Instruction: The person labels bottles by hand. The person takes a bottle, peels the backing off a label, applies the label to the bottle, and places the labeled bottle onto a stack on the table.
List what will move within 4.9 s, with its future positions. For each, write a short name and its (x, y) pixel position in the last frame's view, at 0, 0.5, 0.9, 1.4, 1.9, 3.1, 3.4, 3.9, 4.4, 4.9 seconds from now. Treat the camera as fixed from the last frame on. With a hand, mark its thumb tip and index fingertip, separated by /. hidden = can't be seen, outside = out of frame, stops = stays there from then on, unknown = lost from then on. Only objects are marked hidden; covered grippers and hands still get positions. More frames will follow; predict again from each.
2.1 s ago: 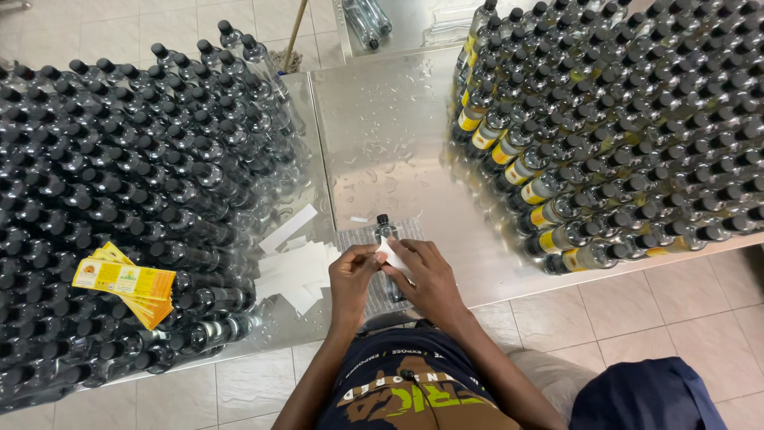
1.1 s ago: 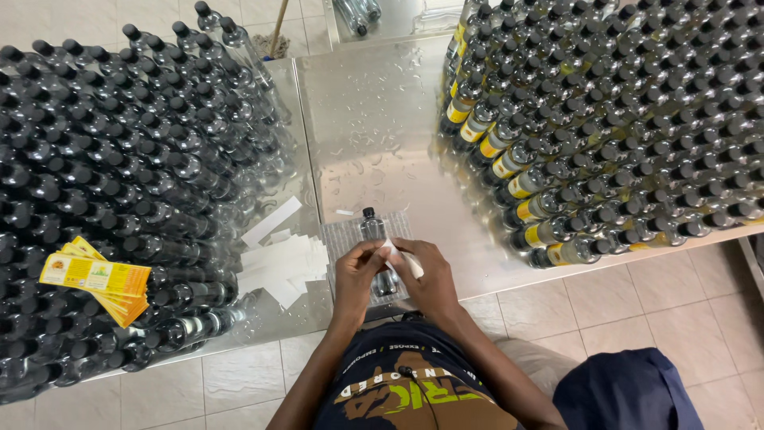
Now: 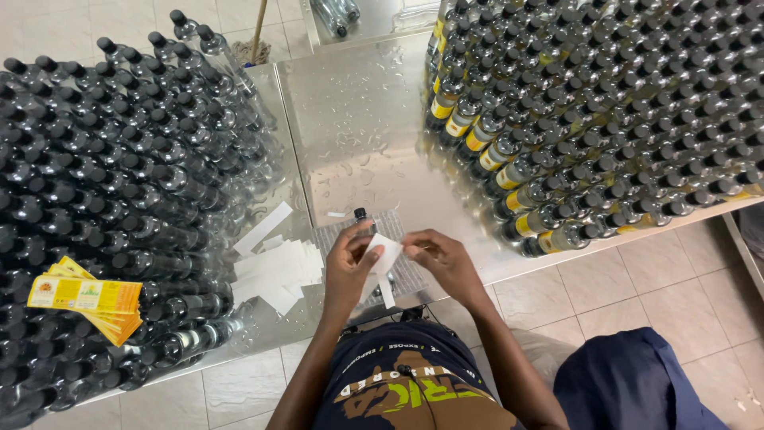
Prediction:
yellow label: (384, 254) (390, 240) (382, 244) (383, 246) (367, 242) (368, 240) (370, 254) (373, 261) (371, 253) (371, 254)
white label backing strip: (381, 257) (386, 243) (373, 250) (321, 257) (284, 262) (268, 263) stops
left hand: (384, 257)/(370, 229) (371, 273)/(392, 271) (382, 266)/(347, 238) (376, 256)/(388, 240) (250, 275)/(252, 265) (353, 250)/(347, 246) (360, 262)/(353, 260) (364, 264)/(359, 269) (366, 256)/(360, 263) (364, 257)/(359, 264)
right hand: (408, 257)/(404, 247) (411, 248)/(406, 246) (401, 257)/(398, 253) (385, 265)/(382, 259) (406, 246)/(400, 247) (420, 253)/(417, 242) (376, 280)/(389, 255) (382, 261)/(391, 262) (374, 257)/(382, 258) (376, 256)/(384, 255)

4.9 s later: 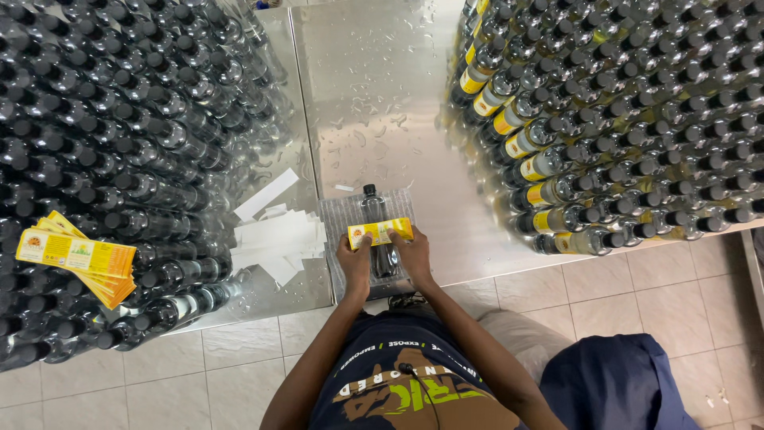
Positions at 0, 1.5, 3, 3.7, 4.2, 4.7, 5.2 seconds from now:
clear plastic bottle with black cap: (378, 232) (378, 232) (384, 267) (366, 233) (365, 230) (382, 234) (363, 232)
yellow label: (380, 233) (380, 235) (402, 261) (375, 251) (381, 244) (372, 258) (370, 238)
left hand: (372, 236)/(366, 242) (378, 235)/(368, 241) (363, 210)/(372, 212) (363, 207)/(363, 208) (341, 200)/(336, 204) (326, 197)/(345, 193) (365, 205)/(361, 203)
right hand: (385, 236)/(393, 235) (381, 240)/(398, 238) (405, 233)/(399, 211) (374, 248)/(384, 195) (374, 267)/(399, 216) (436, 258)/(394, 286) (371, 289)/(394, 238)

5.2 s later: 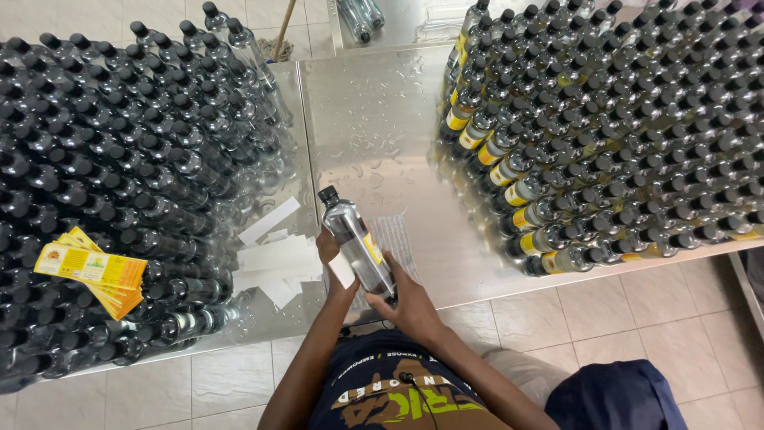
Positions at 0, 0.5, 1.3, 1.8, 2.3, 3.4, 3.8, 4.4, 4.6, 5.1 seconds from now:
clear plastic bottle with black cap: (359, 247) (362, 251) (370, 250) (416, 227) (454, 209) (472, 153) stops
yellow label: (365, 251) (366, 258) (375, 260) (415, 237) (452, 219) (464, 161) stops
clear plastic bottle with black cap: hidden hidden hidden hidden hidden (243, 128) (234, 123) (344, 239) (351, 264) (352, 254)
yellow label: (91, 266) (91, 266) (91, 266) (91, 266) (91, 266) (91, 266) (91, 270) (92, 269) (78, 284) hidden
left hand: (361, 226)/(358, 225) (344, 227)/(373, 224) (330, 227)/(358, 237) (410, 257)/(398, 224) (365, 288)/(362, 270) (148, 298)/(99, 282) (146, 294)/(126, 287) (124, 296)/(113, 296) (55, 320)/(50, 316) (318, 406)/(353, 303)
right hand: (366, 300)/(388, 255) (379, 304)/(368, 278) (374, 307)/(394, 264) (413, 278)/(409, 257) (436, 233)/(461, 219) (318, 194)/(335, 171) (227, 140)/(244, 113) (337, 252)/(364, 248) (347, 268)/(372, 253) (388, 259)/(403, 232)

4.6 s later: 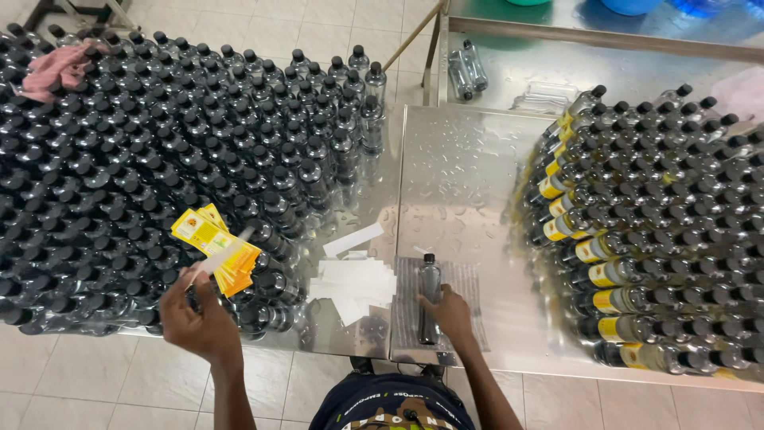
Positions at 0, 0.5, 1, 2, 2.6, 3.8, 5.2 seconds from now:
yellow label: (223, 256) hidden hidden (501, 298) (461, 305) (477, 303) (453, 290)
white label backing strip: (223, 256) hidden hidden (484, 293) (450, 303) (453, 305) (353, 282)
left hand: (201, 283)/(198, 278) outside/(497, 340) unknown
right hand: (418, 302)/(440, 293) (460, 303)/(478, 281) (508, 320)/(522, 304) (496, 322)/(511, 297) (460, 320)/(462, 301) (493, 309)/(487, 306) (489, 301)/(482, 297)

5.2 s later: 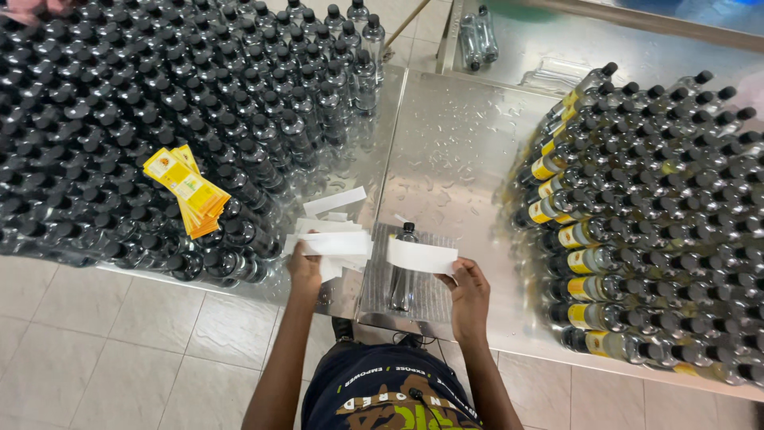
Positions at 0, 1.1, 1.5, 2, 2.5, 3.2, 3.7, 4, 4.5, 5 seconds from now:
yellow label: (423, 257) (406, 260) (408, 259) (413, 274) (409, 269) (408, 268) (408, 267) (408, 267) (404, 268) (406, 276)
white label backing strip: (333, 244) (329, 229) stops
left hand: (303, 233)/(308, 234) (398, 261)/(400, 267) (392, 267)/(390, 269) (397, 275)/(393, 278) (401, 268)/(394, 271) (399, 266)/(395, 270) (400, 267)/(395, 271) (408, 264)/(397, 267) (405, 301)/(377, 267) (371, 242)/(387, 238)
right hand: (458, 271)/(452, 267) (437, 296)/(428, 288) (456, 283)/(459, 265) (419, 279)/(423, 286) (413, 270)/(418, 274) (412, 269)/(418, 274) (413, 270)/(418, 274) (412, 272)/(420, 274) (398, 293)/(426, 279) (403, 322)/(411, 297)

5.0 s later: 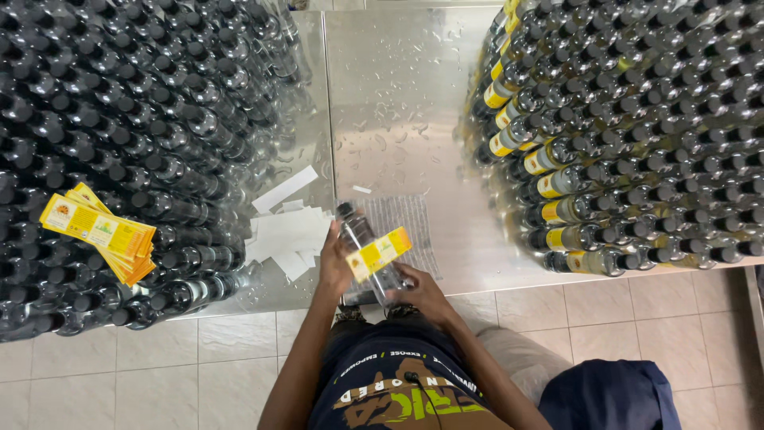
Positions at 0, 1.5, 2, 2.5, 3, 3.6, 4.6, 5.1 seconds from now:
clear plastic bottle with black cap: (370, 253) (388, 214) (396, 221) (372, 217) (370, 220) (376, 229) (395, 223) (485, 207)
yellow label: (378, 253) (409, 232) (382, 243) (380, 231) (381, 231) (381, 241) (398, 233) (477, 213)
left hand: (333, 228)/(348, 219) (373, 187)/(369, 190) (339, 173)/(364, 169) (375, 198)/(355, 188) (354, 198)/(366, 191) (349, 195)/(387, 202) (368, 218)/(373, 201) (407, 274)/(397, 238)
right hand: (386, 302)/(389, 271) (394, 255)/(425, 208) (435, 263)/(404, 272) (378, 283)/(393, 256) (371, 287)/(406, 232) (402, 282)/(383, 264) (415, 270)/(390, 255) (445, 234)/(466, 216)

